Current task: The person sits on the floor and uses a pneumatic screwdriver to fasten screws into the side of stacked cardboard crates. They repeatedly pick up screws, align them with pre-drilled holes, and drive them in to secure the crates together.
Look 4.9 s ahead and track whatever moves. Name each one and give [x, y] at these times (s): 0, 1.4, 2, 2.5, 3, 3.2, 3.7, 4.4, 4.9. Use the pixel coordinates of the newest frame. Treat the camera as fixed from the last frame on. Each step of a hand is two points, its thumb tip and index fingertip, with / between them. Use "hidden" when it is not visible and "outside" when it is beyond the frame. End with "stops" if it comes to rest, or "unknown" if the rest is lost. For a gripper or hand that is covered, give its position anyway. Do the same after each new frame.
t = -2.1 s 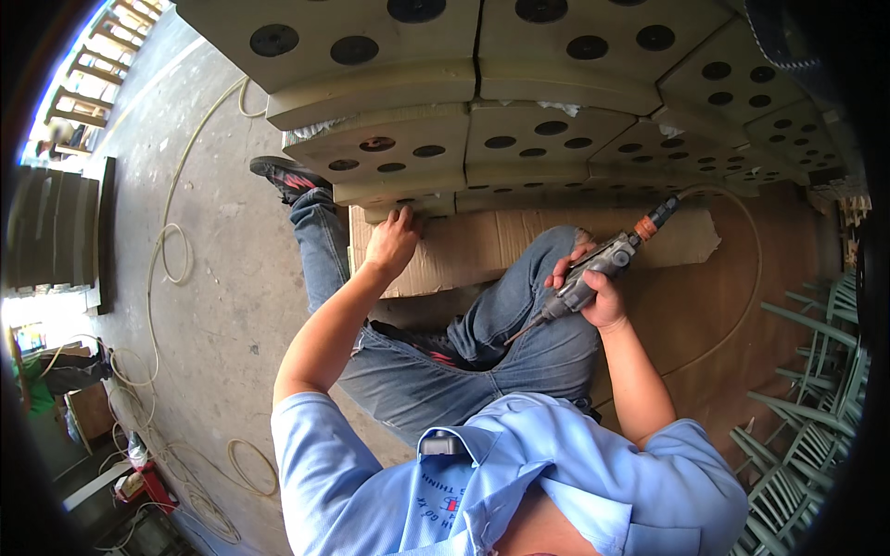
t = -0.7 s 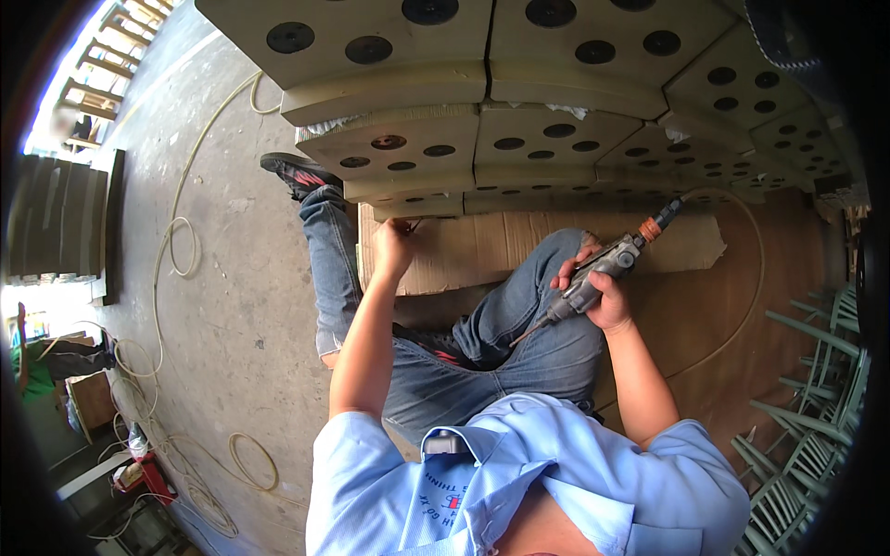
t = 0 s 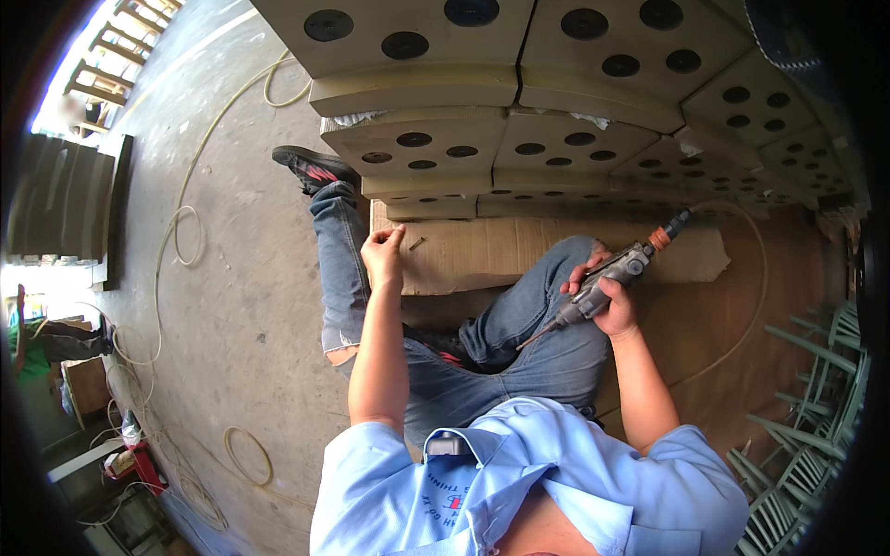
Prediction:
grey pneumatic screwdriver: [609, 281] [606, 281] [609, 279] [610, 280] [611, 281] [608, 283] [609, 282] [780, 400] outside
small dark screw: [417, 243] [417, 243] hidden hidden hidden hidden [469, 247] [426, 194] [404, 152]
left hand: [400, 226]/[396, 231] [390, 232]/[387, 235] [432, 234]/[426, 236] [456, 233]/[456, 216] [461, 237]/[460, 223] [459, 237]/[458, 230] [466, 249]/[465, 252] [418, 196]/[430, 187] [344, 121]/[393, 132]

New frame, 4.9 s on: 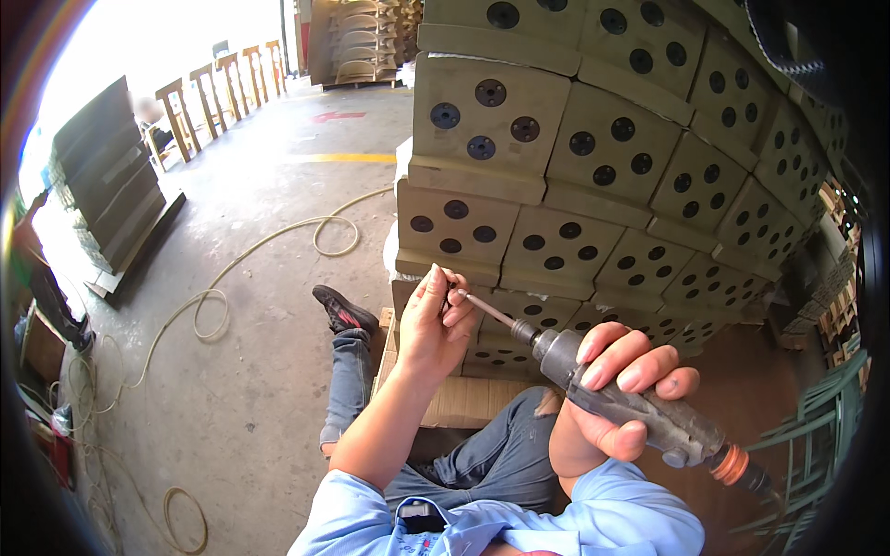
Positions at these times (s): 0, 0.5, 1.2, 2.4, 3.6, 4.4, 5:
grey pneumatic screwdriver: [629, 400] [615, 402] [519, 343] [474, 319] [487, 313] [479, 310] [477, 292]
small dark screw: [453, 286] [459, 279] [470, 174] [406, 159] [427, 149] stops
left hand: [429, 270]/[449, 279] [446, 262]/[464, 278] [492, 176]/[517, 175] [466, 229]/[480, 231] [481, 158]/[469, 155] [478, 151]/[466, 148] [468, 153]/[467, 148]
right hand: [634, 451]/[668, 387] [600, 441]/[648, 400] [476, 333]/[504, 327] [443, 306]/[455, 298] [446, 294]/[461, 292] [441, 291]/[456, 287] [438, 276]/[456, 269]

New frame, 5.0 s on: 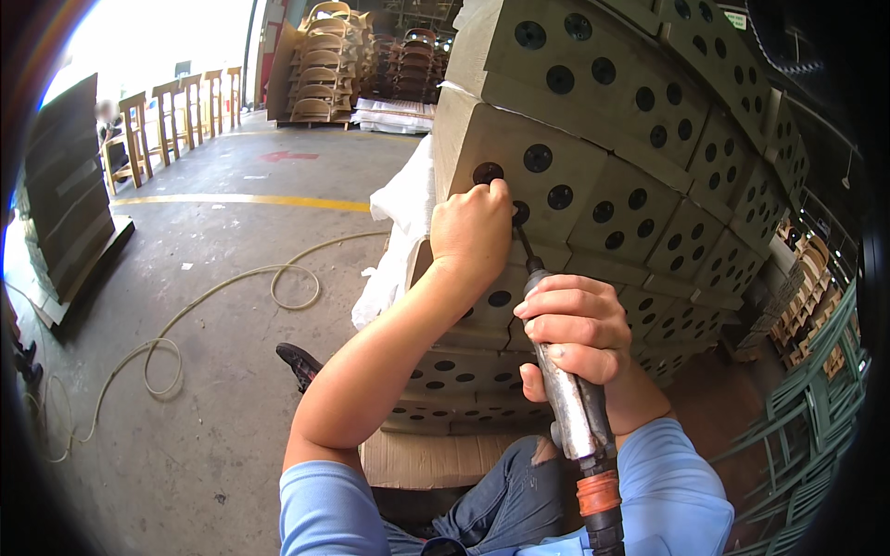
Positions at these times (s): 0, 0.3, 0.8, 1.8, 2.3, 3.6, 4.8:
grey pneumatic screwdriver: [570, 375] [571, 373] [570, 370] [576, 368] [569, 370] [615, 445] [591, 388]
small dark screw: hidden hidden hidden hidden hidden [435, 332] [504, 197]
left hand: [488, 215]/[488, 210] [496, 215]/[486, 210] [505, 213]/[485, 212] [399, 267]/[407, 258] [397, 397]/[404, 391] [423, 321]/[431, 307] [499, 204]/[515, 197]
right hand: [514, 360]/[554, 356] [514, 355]/[554, 351] [515, 356]/[554, 347] [518, 349]/[558, 346] [515, 347]/[557, 342] [589, 486]/[640, 443] [531, 373]/[588, 370]

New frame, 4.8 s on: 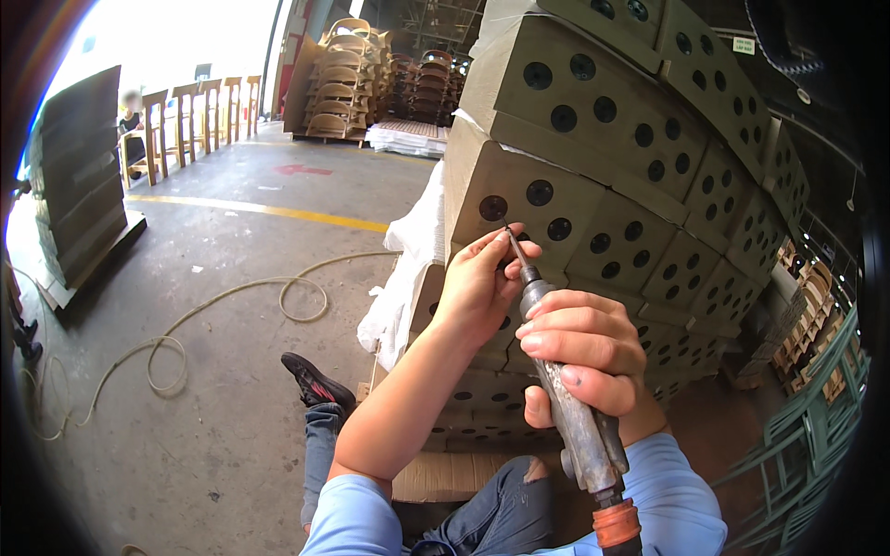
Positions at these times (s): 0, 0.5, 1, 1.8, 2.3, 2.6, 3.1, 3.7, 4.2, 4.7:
grey pneumatic screwdriver: [573, 398] [564, 392] [553, 389] [549, 387] [544, 385] [545, 384] [546, 384] [549, 371] [550, 368] [542, 369]
small dark screw: [506, 228] [485, 223] [477, 222] [472, 219] [466, 218] [465, 220] [465, 221] [451, 224] stops
left hand: [502, 233]/[518, 226] [450, 223]/[457, 215] [485, 203]/[465, 189] stops
right hand: [521, 384]/[569, 380] [509, 375]/[558, 373] [500, 371]/[546, 369] [498, 372]/[542, 373] [495, 372]/[535, 371] [493, 369]/[533, 367] [498, 366]/[537, 364] [522, 333]/[575, 335] [508, 333]/[563, 335] [496, 338]/[536, 338]

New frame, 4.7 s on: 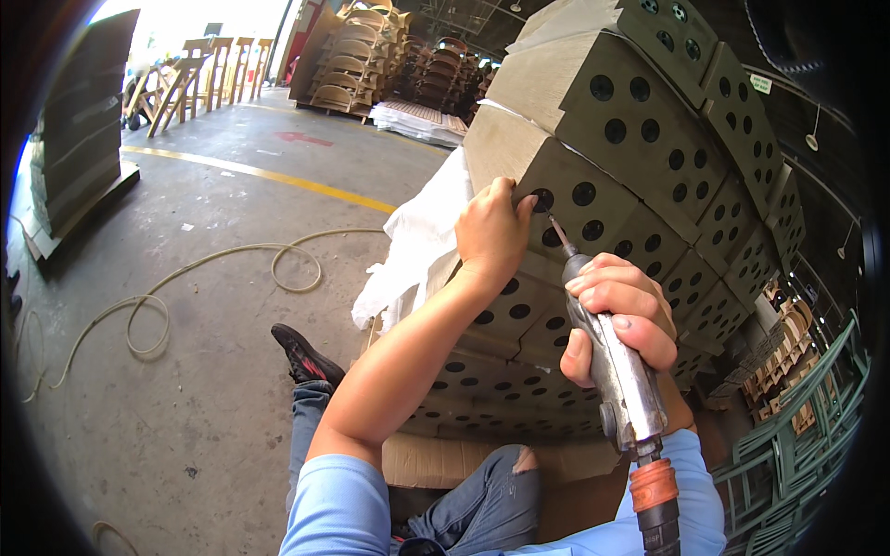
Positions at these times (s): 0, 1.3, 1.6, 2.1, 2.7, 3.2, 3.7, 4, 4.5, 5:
grey pneumatic screwdriver: [615, 354] [604, 341] [607, 333] [627, 377] [710, 421] [716, 404] [699, 428] [678, 422] [674, 390] [668, 384]
small dark screw: [548, 213] [552, 215] [567, 210] hidden hidden hidden hidden hidden hidden hidden
small dark screw: hidden hidden hidden hidden [520, 316] [532, 329] [554, 301] [616, 278] [618, 253] [652, 250]
left hand: [531, 200]/[510, 186] [527, 203]/[508, 193] [411, 256]/[423, 248] [409, 353]/[409, 351] [506, 309]/[516, 318] [533, 307]/[530, 321] [564, 282]/[561, 292] [576, 264]/[585, 274] [588, 256]/[597, 256] [582, 230]/[569, 232]
right hand: [566, 325]/[621, 326] [558, 312]/[608, 304] [564, 302]/[613, 293] [583, 370]/[645, 353] [706, 453]/[733, 407] [709, 432]/[730, 392] [671, 457]/[703, 435] [647, 432]/[683, 420] [636, 381]/[683, 376] [627, 372]/[671, 369]

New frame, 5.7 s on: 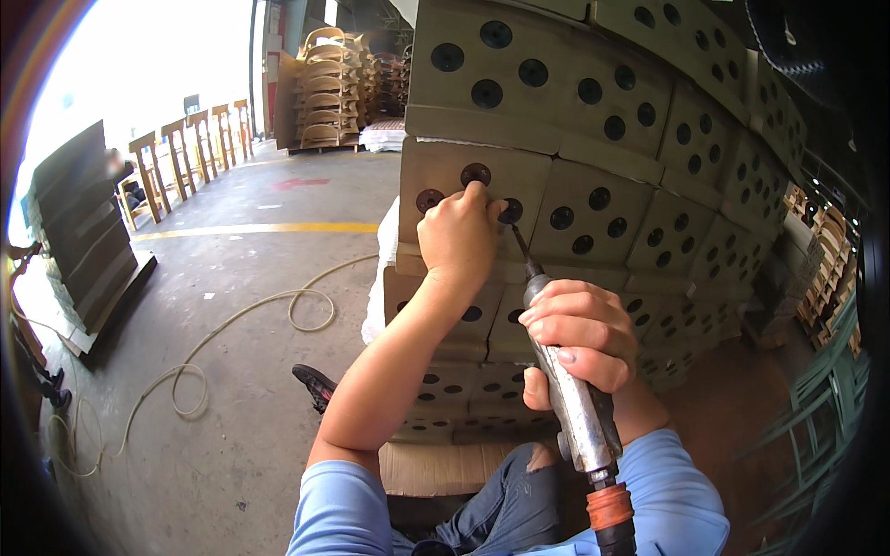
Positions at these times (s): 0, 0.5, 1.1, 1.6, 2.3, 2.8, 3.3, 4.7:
grey pneumatic screwdriver: [573, 382] [567, 362] [570, 354] [541, 483] [510, 478] [524, 480] [555, 412] [542, 358]
small dark screw: hidden hidden hidden [403, 394] [407, 402] [411, 384] [473, 218] [422, 205]
left hand: [500, 205]/[477, 213] [501, 205]/[479, 214] [384, 316]/[392, 312] [371, 380]/[388, 372] [386, 383]/[410, 377] [398, 363]/[422, 364] [477, 224]/[504, 223] [475, 170]/[447, 185]
right hand: [516, 368]/[564, 359] [512, 348]/[553, 338] [514, 336]/[552, 326] [514, 516]/[551, 474] [480, 503]/[505, 472] [489, 503]/[522, 480] [496, 407]/[549, 402] [495, 348]/[562, 327]

